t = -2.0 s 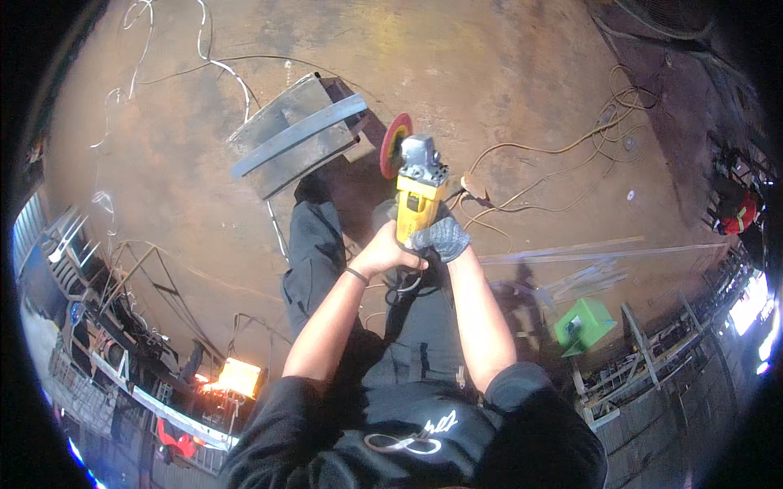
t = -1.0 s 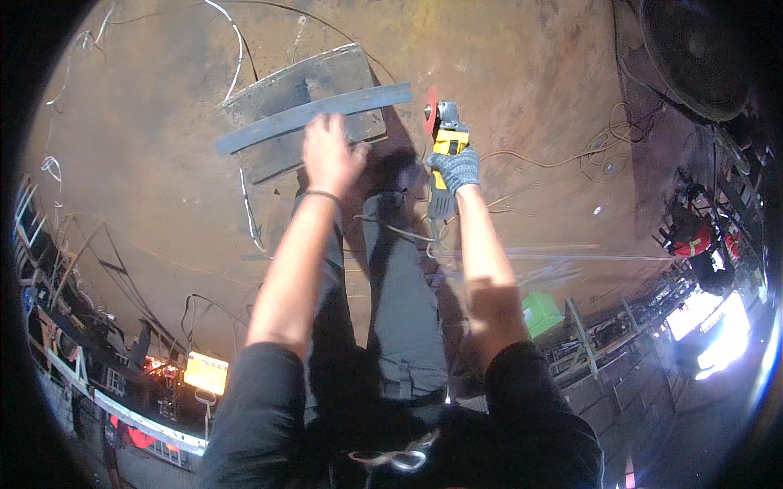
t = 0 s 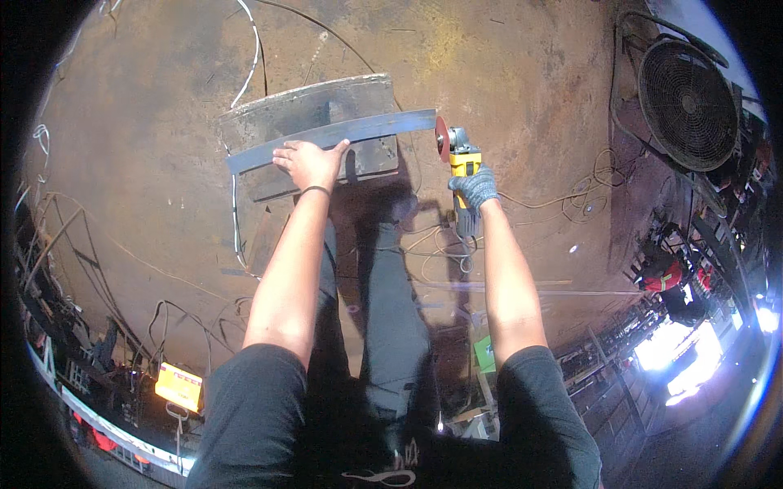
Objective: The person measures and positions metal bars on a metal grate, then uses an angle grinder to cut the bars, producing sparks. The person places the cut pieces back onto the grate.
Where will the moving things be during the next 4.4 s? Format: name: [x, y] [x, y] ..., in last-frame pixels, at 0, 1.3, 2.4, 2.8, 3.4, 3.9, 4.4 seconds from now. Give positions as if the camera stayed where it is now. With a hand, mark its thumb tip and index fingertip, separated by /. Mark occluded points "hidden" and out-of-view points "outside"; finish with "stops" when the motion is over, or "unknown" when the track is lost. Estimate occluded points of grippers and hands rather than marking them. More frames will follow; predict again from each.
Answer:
yellow angle grinder: [465, 165] [461, 156] [460, 155] [455, 153] stops
left hand: [342, 143]/[280, 144] [348, 141]/[294, 151] [347, 144]/[291, 149] [346, 151]/[295, 154] [342, 144]/[298, 149] stops
right hand: [448, 184]/[458, 174] [445, 173]/[454, 160] [446, 175]/[455, 163] [440, 170]/[451, 154] stops

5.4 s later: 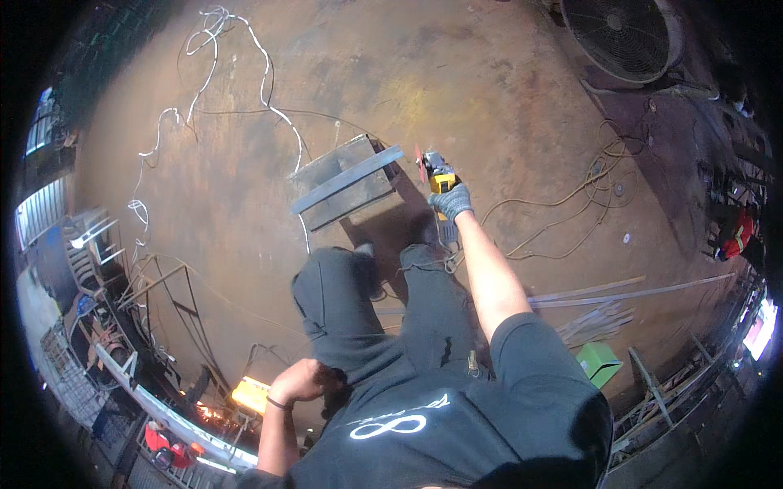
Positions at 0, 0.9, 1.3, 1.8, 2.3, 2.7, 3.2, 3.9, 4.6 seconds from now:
yellow angle grinder: [442, 182] [437, 170] stops
left hand: [339, 383]/[332, 382] [402, 265]/[391, 257] [401, 260]/[399, 259] [403, 265]/[397, 263] stops

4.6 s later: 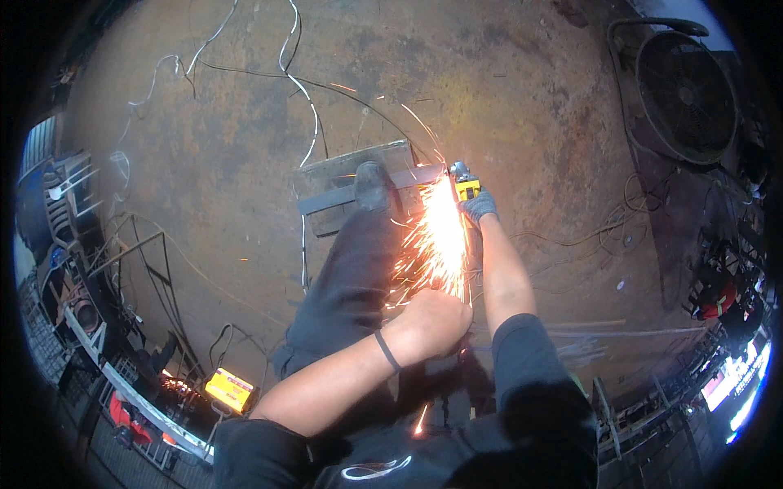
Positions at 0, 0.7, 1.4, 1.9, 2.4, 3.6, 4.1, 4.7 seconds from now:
yellow angle grinder: [467, 189] [467, 189] [470, 191] [471, 190] [470, 191] [468, 205] [463, 212] [466, 195]
left hand: [449, 336]/[443, 327] [461, 332]/[444, 323] [454, 331]/[443, 323] [452, 331]/[444, 324] [467, 327]/[448, 320] [458, 298]/[447, 284] [463, 286]/[455, 270] [472, 306]/[453, 293]
right hand: [456, 205]/[466, 191] [456, 208]/[466, 196] [458, 208]/[467, 196] [459, 209]/[469, 195] [458, 210]/[467, 197] [448, 221]/[458, 212] [444, 222]/[447, 219] [454, 216]/[461, 204]

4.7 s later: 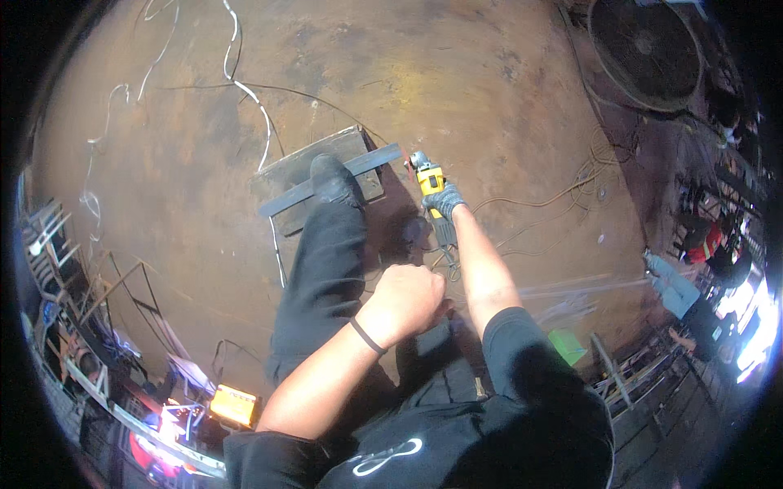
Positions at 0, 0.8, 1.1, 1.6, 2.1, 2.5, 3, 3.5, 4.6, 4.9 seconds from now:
yellow angle grinder: [431, 181] [432, 171] [429, 169] [429, 172] [429, 171] [427, 169] [433, 171] [429, 171] [416, 176] [437, 198]
left hand: [444, 307]/[423, 295] [446, 302]/[425, 294] [444, 311]/[427, 299] [436, 307]/[426, 295] [443, 308]/[429, 298] [440, 307]/[428, 299] [441, 310]/[428, 300] [434, 314]/[429, 306] [427, 313]/[415, 301] [433, 308]/[415, 297]
right hand: [420, 204]/[427, 190] [422, 193]/[429, 177] [421, 192]/[428, 176] [422, 195]/[428, 179] [423, 195]/[429, 181] [423, 192]/[429, 177] [422, 195]/[428, 179] [422, 195]/[426, 179] [413, 202]/[420, 183] [428, 221]/[437, 206]

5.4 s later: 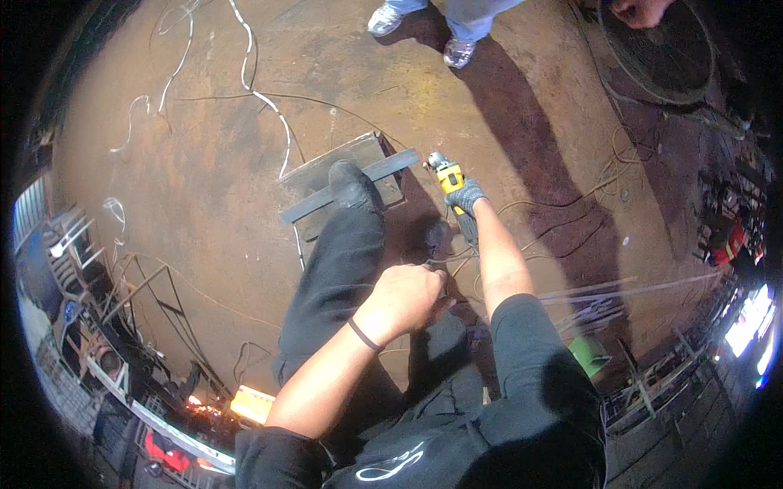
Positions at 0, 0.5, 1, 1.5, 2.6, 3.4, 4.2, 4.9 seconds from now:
yellow angle grinder: [450, 178] [451, 174] [447, 173] [447, 176] [444, 171] [446, 172] [459, 202] [494, 238]
left hand: [451, 303]/[428, 293] [449, 302]/[433, 294] [454, 299]/[434, 291] [442, 300]/[436, 286] [453, 299]/[439, 286] [456, 299]/[437, 288] [457, 304]/[436, 296] [440, 275]/[420, 260]
right hand: [446, 201]/[451, 186] [443, 197]/[447, 183] [440, 197]/[444, 181] [441, 198]/[444, 185] [440, 191]/[442, 180] [436, 195]/[441, 179] [445, 220]/[451, 209] [471, 243]/[480, 235]

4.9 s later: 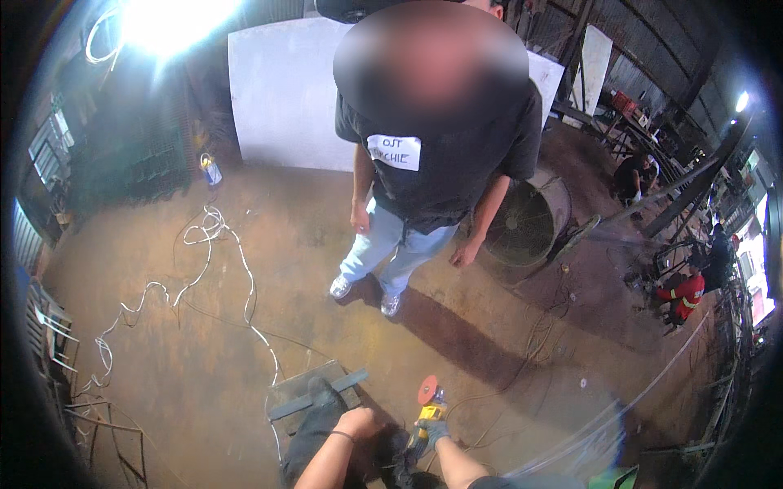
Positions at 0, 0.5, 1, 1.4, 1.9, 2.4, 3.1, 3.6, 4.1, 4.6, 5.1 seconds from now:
yellow angle grinder: [429, 414] [426, 421] [413, 422] [388, 431] [376, 431] [366, 410] [382, 422] [388, 424] [398, 422] [410, 417] [398, 404]
flat metal bar: [318, 395] [318, 395] [318, 395] [318, 395] [318, 395] [318, 395] [318, 395] [318, 395] [317, 393] [327, 397] [283, 351]
left hand: [383, 426]/[370, 423] [379, 431]/[367, 429] [376, 460]/[363, 453] [398, 468]/[393, 452] [385, 469]/[386, 456] [369, 454]/[361, 448] [335, 444]/[331, 441] [311, 444]/[308, 440] [316, 411]/[314, 403] [318, 405]/[319, 403] [306, 362]/[304, 360]
right hand: [412, 421]/[419, 417] [409, 429]/[416, 422] [399, 432]/[406, 426] [376, 432]/[380, 428] [371, 429]/[370, 429] [358, 427]/[365, 419] [368, 434]/[374, 429] [374, 435]/[379, 432] [384, 434]/[390, 431] [395, 430]/[400, 423] [390, 417]/[391, 407]

